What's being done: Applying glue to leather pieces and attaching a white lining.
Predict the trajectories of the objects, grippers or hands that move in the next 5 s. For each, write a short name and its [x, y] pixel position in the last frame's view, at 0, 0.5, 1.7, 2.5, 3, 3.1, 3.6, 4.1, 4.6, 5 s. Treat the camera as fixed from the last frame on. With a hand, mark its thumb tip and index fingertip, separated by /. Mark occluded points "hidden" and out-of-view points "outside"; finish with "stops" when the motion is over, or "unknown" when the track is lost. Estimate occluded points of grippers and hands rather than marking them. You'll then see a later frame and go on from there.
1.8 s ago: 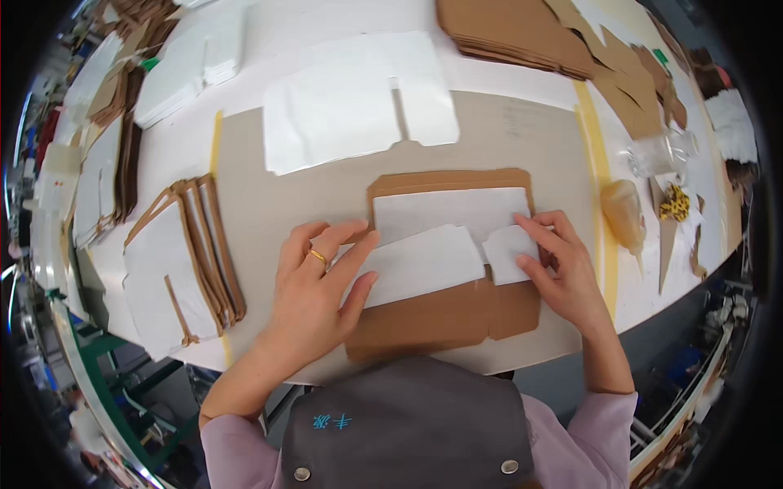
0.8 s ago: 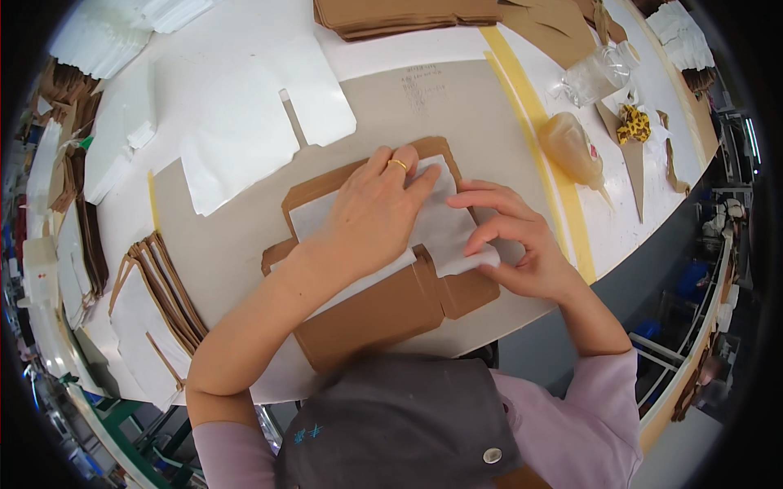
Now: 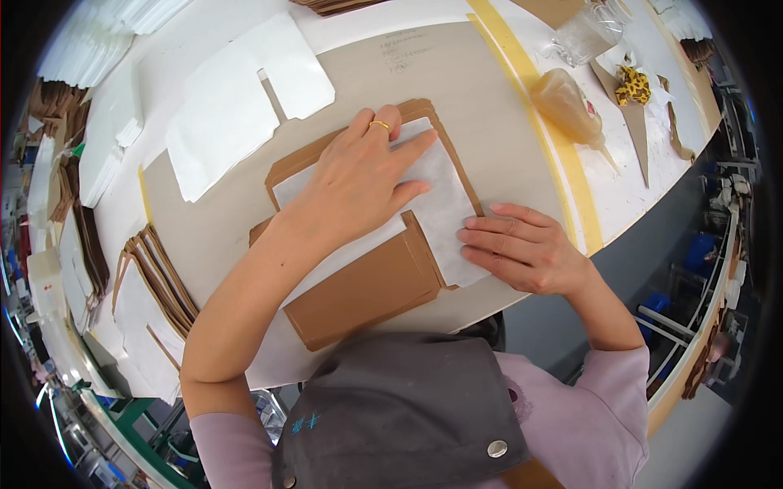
brown leather piece: [377, 254] [377, 254] [377, 254] [377, 254] [377, 254] [377, 254] [377, 254] [377, 254] [357, 238] [292, 308]
white lining sheet: [398, 210] [401, 216] [362, 243] [375, 240] [363, 238] [363, 238] [363, 238] [363, 238] [364, 238] [304, 300]
left hand: [418, 184]/[429, 138] [420, 180]/[428, 130] [326, 365]/[340, 335] [363, 222]/[328, 155] [331, 304]/[272, 244] [332, 303]/[273, 240] [346, 291]/[284, 233] [351, 286]/[290, 228] unknown
right hand: [493, 258]/[475, 248] [485, 285]/[478, 267] [456, 346]/[417, 321] [444, 154]/[438, 105] [425, 113]/[420, 104] [419, 110]/[417, 98] [425, 113]/[417, 96] [429, 103]/[425, 94] [408, 118]/[407, 109] [433, 93]/[426, 90]

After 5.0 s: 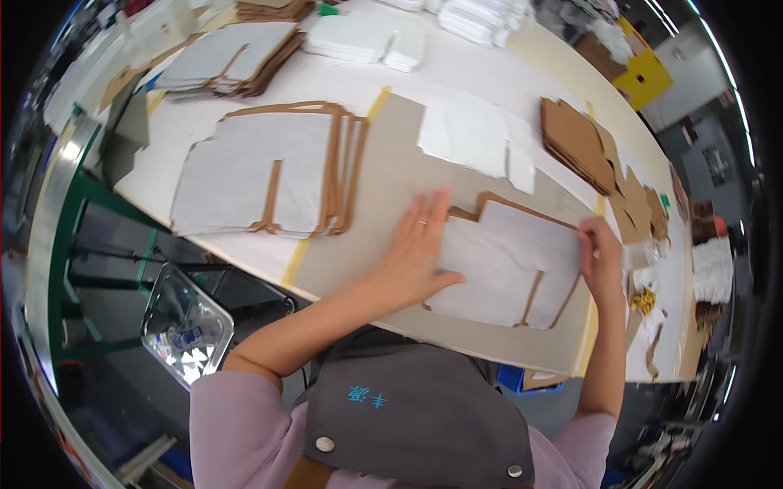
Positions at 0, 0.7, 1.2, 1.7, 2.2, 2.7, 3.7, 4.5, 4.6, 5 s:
brown leather piece: [508, 260] [289, 164] [278, 159] stops
white lining sheet: [505, 264] [278, 170] [269, 165] stops
glue squeeze bottle: hidden hidden hidden hidden hidden [597, 315] [598, 296] [565, 262] [557, 254] [563, 248]
left hand: [461, 272]/[450, 197] [222, 157]/[207, 142] [239, 153]/[225, 132] [258, 163]/[251, 162] [462, 234]/[444, 238] [476, 207]/[468, 214] [465, 232]/[461, 233] [477, 227]/[472, 226] [476, 225]/[471, 224] [469, 211]/[465, 211]
right hand: [584, 233]/[585, 230] [370, 102]/[383, 85] [342, 147]/[356, 110] [603, 272]/[613, 260] [605, 256]/[592, 240] [601, 326]/[599, 311] [597, 299]/[600, 296] [559, 271]/[572, 260] [552, 263]/[568, 249] [560, 259]/[569, 241]

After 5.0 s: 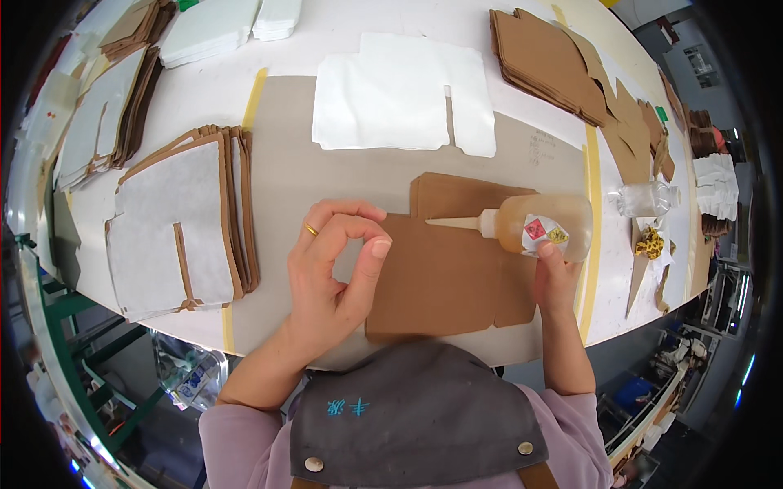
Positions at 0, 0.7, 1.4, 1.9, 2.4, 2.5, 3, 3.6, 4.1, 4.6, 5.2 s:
glue squeeze bottle: [541, 226] [495, 236] [620, 205] [611, 218] [595, 311] [585, 315] [596, 253] [583, 278] [571, 316] [496, 337] [589, 257]
left hand: [381, 238]/[377, 239] [353, 199]/[349, 200] [342, 199]/[348, 208] [351, 192]/[353, 205] [354, 196]/[357, 209] [353, 197]/[357, 209] [351, 199]/[354, 208] [361, 205]/[360, 217] [365, 207]/[363, 217] [383, 217]/[378, 219] [425, 256]/[416, 252]
right hand: [537, 244]/[550, 207] [497, 261]/[501, 215] [625, 208]/[618, 193] [615, 220]/[607, 200] [597, 322]/[601, 295] [587, 328]/[594, 297] [592, 267]/[596, 236] [580, 286]/[586, 262] [565, 329]/[577, 296] [483, 361]/[509, 302] [583, 256]/[606, 231]

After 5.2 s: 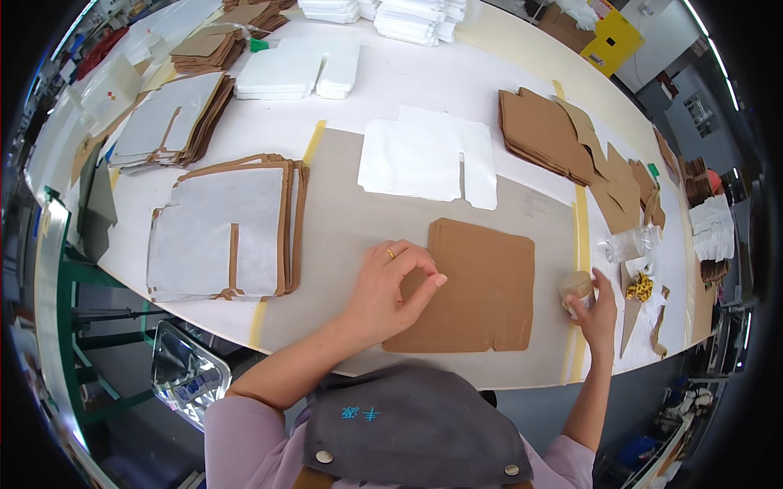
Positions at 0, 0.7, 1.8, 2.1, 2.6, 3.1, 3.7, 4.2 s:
glue squeeze bottle: [576, 292] [593, 279] stops
white lining sheet: [428, 156] [423, 150] [430, 148] [430, 153] [463, 149] [459, 68] [426, 162] [418, 163]
left hand: [435, 276]/[428, 272] [415, 205]/[414, 192] [397, 163]/[391, 108] [376, 163]/[394, 141] [424, 148]/[419, 147] [404, 62]/[397, 62] [380, 166]/[371, 156] [378, 180]/[354, 142]
right hand: [571, 294]/[591, 270] [407, 170]/[408, 173] [468, 136]/[455, 130] [497, 193]/[491, 172] [508, 183]/[510, 181] [536, 99]/[537, 102] [495, 184]/[496, 173] [477, 191]/[484, 167]

